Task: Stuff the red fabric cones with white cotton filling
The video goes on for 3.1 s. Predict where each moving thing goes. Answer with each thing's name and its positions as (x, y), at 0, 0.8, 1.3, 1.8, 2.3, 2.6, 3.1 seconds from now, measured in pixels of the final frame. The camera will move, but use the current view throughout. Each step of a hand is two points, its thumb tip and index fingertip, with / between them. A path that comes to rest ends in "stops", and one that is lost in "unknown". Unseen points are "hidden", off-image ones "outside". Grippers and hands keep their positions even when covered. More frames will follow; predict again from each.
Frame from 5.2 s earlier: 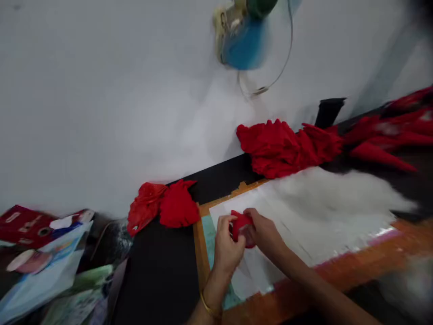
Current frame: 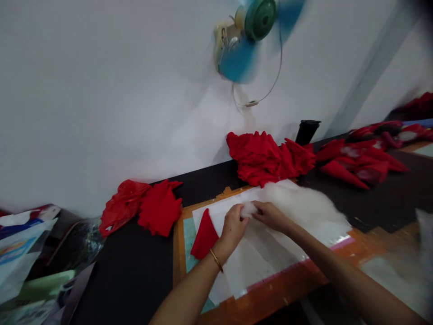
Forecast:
red fabric cone: (204, 237) (204, 237) (204, 237) (204, 237) (204, 234) (207, 235) (218, 226)
small white cotton tuft: (248, 210) (218, 225) (223, 236) (219, 242) (230, 243) (241, 243) (225, 247)
left hand: (247, 218)/(246, 207) (223, 224)/(222, 219) (223, 235)/(222, 234) (219, 238)/(218, 241) (219, 255)/(215, 239) (205, 263)/(207, 243) (221, 231)/(223, 229)
right hand: (254, 213)/(251, 214) (235, 229)/(229, 210) (231, 232)/(230, 234) (230, 246)/(221, 231) (240, 245)/(238, 243) (244, 244)/(249, 243) (234, 250)/(228, 242)

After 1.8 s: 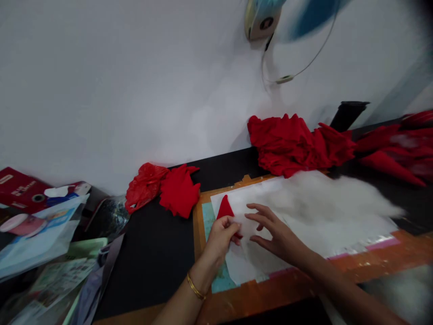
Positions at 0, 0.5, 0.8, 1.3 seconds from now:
red fabric cone: (226, 216) (226, 219) (228, 220) (241, 212)
small white cotton tuft: (242, 228) (254, 231) (266, 231) (247, 233)
left hand: (243, 224)/(240, 227) (242, 241)/(236, 224) (226, 246)/(227, 227) (243, 218)/(244, 216)
right hand: (254, 234)/(245, 218) (265, 233)/(263, 231) (270, 233)/(275, 232) (257, 238)/(250, 229)

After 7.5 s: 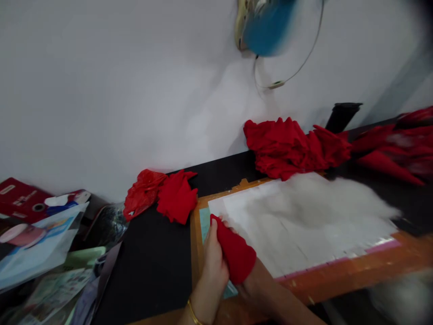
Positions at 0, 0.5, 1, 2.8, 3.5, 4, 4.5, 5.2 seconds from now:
red fabric cone: (235, 250) (217, 223) (212, 222) stops
large white cotton wad: hidden hidden (274, 202) (256, 207) (251, 211) (250, 211) (243, 207) (252, 215)
left hand: (219, 217)/(224, 219) (218, 210)/(210, 199) unknown
right hand: (226, 266)/(217, 236) (296, 203)/(281, 189) (288, 202)/(278, 200) (306, 200)/(298, 191) (264, 215)/(253, 206) (259, 216)/(252, 207) (260, 213)/(259, 202) (259, 210)/(254, 208)

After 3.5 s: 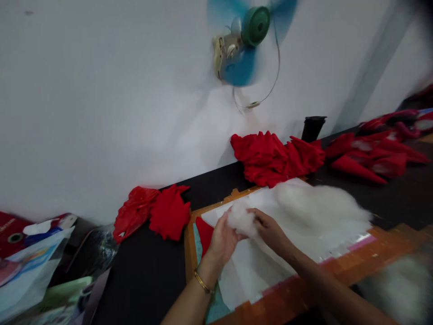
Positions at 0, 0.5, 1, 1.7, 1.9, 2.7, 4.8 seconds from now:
left hand: (228, 212)/(238, 206) (240, 231)/(241, 212) (236, 221)/(231, 211) (240, 226)/(234, 213) (238, 225)/(236, 221) unknown
right hand: (255, 224)/(243, 215) (250, 225)/(243, 217) (250, 222)/(249, 211) (249, 219)/(245, 218) (248, 220)/(247, 220) (246, 225)/(249, 225) (244, 215)/(246, 219)

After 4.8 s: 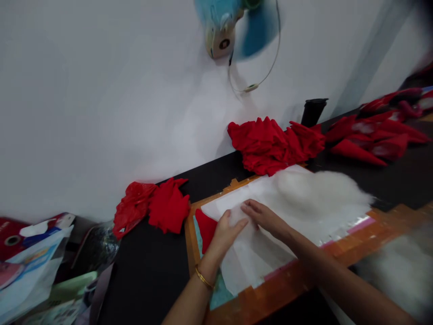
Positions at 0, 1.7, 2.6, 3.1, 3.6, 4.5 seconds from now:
left hand: (241, 216)/(236, 210) (230, 211)/(223, 205) (228, 209)/(228, 206) (238, 210)/(236, 207) (234, 210)/(232, 207) (240, 213)/(239, 209)
right hand: (243, 206)/(245, 209) (247, 212)/(244, 204) (251, 204)/(254, 201) (245, 207)/(246, 209) (246, 211)/(244, 212) (246, 212)/(246, 213)

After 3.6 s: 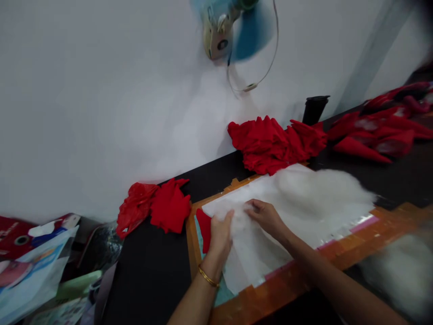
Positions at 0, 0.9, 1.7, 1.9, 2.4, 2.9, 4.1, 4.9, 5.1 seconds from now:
red fabric cone: (204, 227) (204, 227) (204, 227) (204, 227) (204, 227) (204, 227) (207, 228) (218, 214) (222, 217)
large white cotton wad: (237, 218) (240, 221) (238, 218) (237, 218) (238, 219) (237, 216) (239, 234) (240, 242) (240, 249)
left hand: (234, 210)/(232, 207) (240, 213)/(239, 209) (236, 217)/(235, 208) (231, 215)/(232, 209) (236, 215)/(232, 205) (248, 221)/(238, 208) (212, 241)/(215, 234) (230, 229)/(234, 224) (234, 239)/(239, 236)
right hand: (246, 210)/(245, 211) (246, 211)/(246, 212) (253, 211)/(250, 209) (249, 213)/(247, 207) (251, 217)/(247, 208) (249, 221)/(241, 214) (248, 231)/(240, 230) (230, 225)/(225, 229) (229, 225)/(227, 229)

